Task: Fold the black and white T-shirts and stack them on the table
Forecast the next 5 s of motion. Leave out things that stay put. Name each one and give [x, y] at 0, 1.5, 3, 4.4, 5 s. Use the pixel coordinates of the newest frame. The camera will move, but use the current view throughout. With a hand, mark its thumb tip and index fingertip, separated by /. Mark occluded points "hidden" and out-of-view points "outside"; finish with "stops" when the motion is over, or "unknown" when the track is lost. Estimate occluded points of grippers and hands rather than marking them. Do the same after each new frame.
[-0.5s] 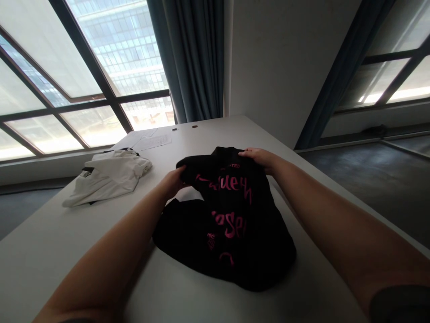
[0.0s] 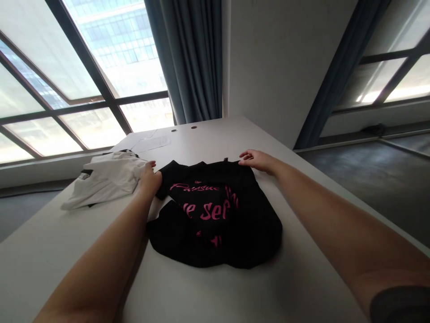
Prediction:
left hand: [160, 171]/[160, 161] [178, 172]/[180, 167] [185, 183]/[186, 180] [183, 181]/[179, 188] [169, 171]/[169, 171]
right hand: [238, 164]/[240, 158] [230, 175]/[224, 177] [251, 168]/[252, 165] [256, 164]/[252, 158] [233, 175]/[227, 167]

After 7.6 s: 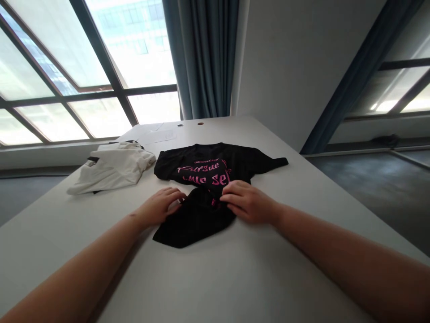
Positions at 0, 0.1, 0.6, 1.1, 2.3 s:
black T-shirt with pink lettering: [210, 186] [209, 187] [215, 201] [213, 197] [217, 220]
left hand: [181, 205]/[187, 204] [180, 218]/[189, 211] [194, 226]/[202, 210] [185, 210]/[195, 204] [173, 193]/[173, 180]
right hand: [228, 205]/[216, 204] [228, 228]/[211, 219] [237, 231]/[236, 239] [254, 213]/[250, 215] [261, 176]/[258, 168]

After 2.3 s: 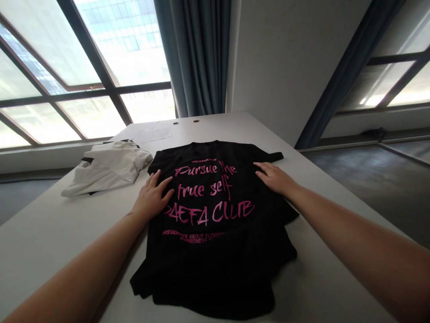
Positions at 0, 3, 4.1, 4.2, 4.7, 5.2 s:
black T-shirt with pink lettering: [215, 215] [224, 202] [231, 203] [234, 204] [229, 213] [229, 219]
left hand: [171, 191]/[170, 178] [181, 164]/[180, 159] [164, 234]/[165, 231] [152, 226]/[151, 224] [97, 275]/[123, 254] [130, 293]/[132, 295]
right hand: [257, 171]/[253, 163] [293, 147]/[296, 148] [313, 248]/[295, 239] [326, 238]/[310, 232] [409, 273]/[383, 263] [362, 275]/[334, 246]

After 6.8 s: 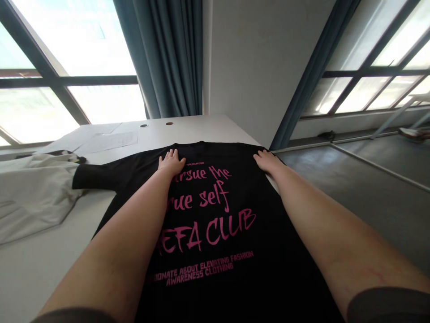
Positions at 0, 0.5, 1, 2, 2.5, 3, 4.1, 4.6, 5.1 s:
black T-shirt with pink lettering: [212, 231] [211, 231] [211, 231] [212, 231] [212, 232] [212, 231] [201, 228] stops
left hand: [185, 157]/[176, 150] [182, 158]/[175, 152] [182, 158]/[176, 152] [182, 158]/[176, 153] [183, 158]/[176, 153] [183, 158]/[176, 152] [120, 175]/[111, 164] [98, 181]/[88, 187] [96, 158]/[100, 159]
right hand: [253, 153]/[257, 150] [257, 155]/[261, 151] [272, 154]/[276, 154] [274, 151]/[273, 144] [267, 146]/[262, 136] [218, 173]/[215, 161] [224, 165]/[223, 157] stops

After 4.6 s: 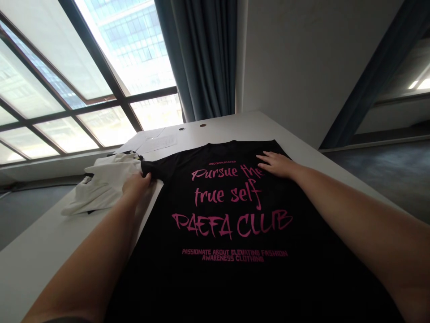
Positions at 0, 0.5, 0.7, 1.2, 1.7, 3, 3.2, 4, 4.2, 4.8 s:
black T-shirt with pink lettering: [232, 223] [231, 222] [230, 223] [231, 223] [230, 224] [220, 233] [215, 228] [218, 236] [224, 238] [242, 230]
left hand: [152, 173]/[146, 177] [152, 156]/[154, 157] [162, 159]/[163, 157] [190, 173]/[191, 168] [192, 174]/[191, 165] [144, 235]/[143, 234] [141, 237]/[142, 232] outside outside outside/[238, 312]
right hand: [257, 165]/[256, 156] [257, 165]/[256, 156] [257, 165]/[256, 156] [257, 165]/[256, 156] [256, 165]/[254, 155] [185, 164]/[186, 165] [169, 167]/[173, 160] [188, 150]/[189, 151] [205, 149]/[205, 150] [218, 160]/[220, 156]

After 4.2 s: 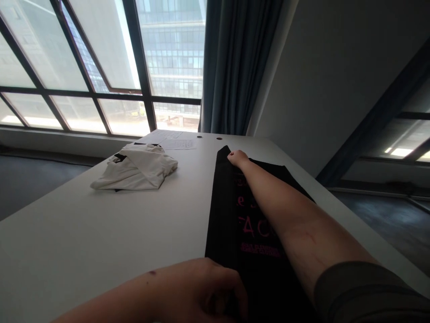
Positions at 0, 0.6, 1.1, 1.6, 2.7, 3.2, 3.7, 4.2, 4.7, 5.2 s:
black T-shirt with pink lettering: [252, 233] [261, 233] [267, 238] [277, 240] [282, 236] [269, 239] [256, 232] [263, 235] [259, 225] [263, 225]
left hand: outside outside/[269, 290] outside/[280, 310] outside outside outside outside outside/[283, 318] [251, 246]/[246, 250] [265, 261]/[253, 257]
right hand: [229, 159]/[227, 160] [237, 171]/[238, 168] [272, 177]/[269, 172] [294, 180]/[286, 179] [300, 169]/[291, 172] [259, 163]/[254, 161] [244, 181]/[239, 173] [284, 214]/[272, 211] [310, 310]/[272, 240] [293, 272]/[278, 256]

